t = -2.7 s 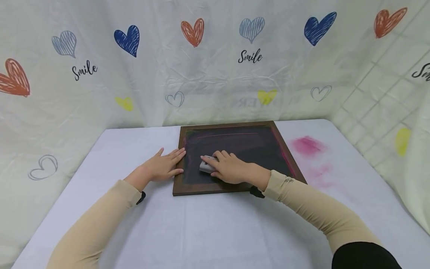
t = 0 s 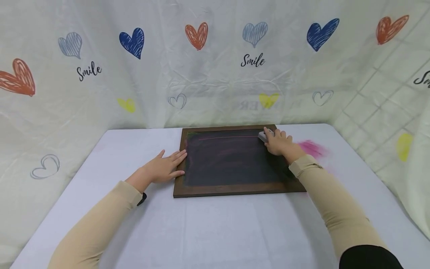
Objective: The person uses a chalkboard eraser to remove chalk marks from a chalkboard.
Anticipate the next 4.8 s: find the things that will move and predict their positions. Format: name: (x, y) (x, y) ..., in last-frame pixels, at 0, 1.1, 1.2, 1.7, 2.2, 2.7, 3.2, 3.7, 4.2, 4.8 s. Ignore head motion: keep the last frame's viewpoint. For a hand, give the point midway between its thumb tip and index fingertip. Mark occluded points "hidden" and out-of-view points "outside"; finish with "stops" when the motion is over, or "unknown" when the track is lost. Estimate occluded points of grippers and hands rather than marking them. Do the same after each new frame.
gray chalkboard eraser: (265, 137) (221, 134) (215, 133) (193, 139) (240, 132) (240, 132) (189, 143) (251, 132) (248, 131) (200, 143)
right hand: (271, 135) (227, 132) (221, 133) (198, 137) (246, 131) (246, 131) (195, 142) (257, 130) (255, 129) (205, 142)

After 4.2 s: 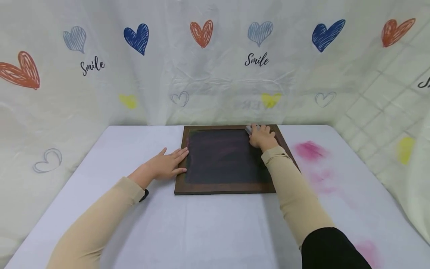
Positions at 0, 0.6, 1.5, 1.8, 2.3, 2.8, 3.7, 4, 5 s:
gray chalkboard eraser: (251, 130) (202, 141) (202, 159) (227, 140) (247, 133) (207, 163) (259, 137) (259, 137) (241, 170)
right hand: (257, 128) (207, 141) (208, 160) (233, 140) (253, 133) (212, 163) (265, 135) (266, 135) (247, 170)

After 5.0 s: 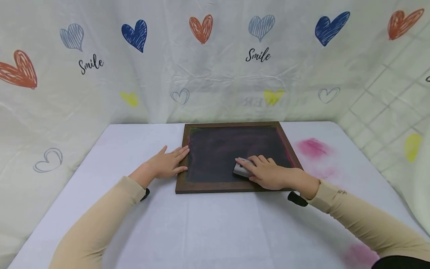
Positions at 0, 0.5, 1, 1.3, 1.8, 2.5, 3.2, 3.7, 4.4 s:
gray chalkboard eraser: (243, 169) (258, 137) (256, 132) (241, 141) (218, 170) (262, 140) (266, 139) (280, 136) (309, 132)
right hand: (249, 169) (264, 137) (262, 132) (247, 141) (223, 173) (267, 141) (271, 140) (285, 136) (317, 129)

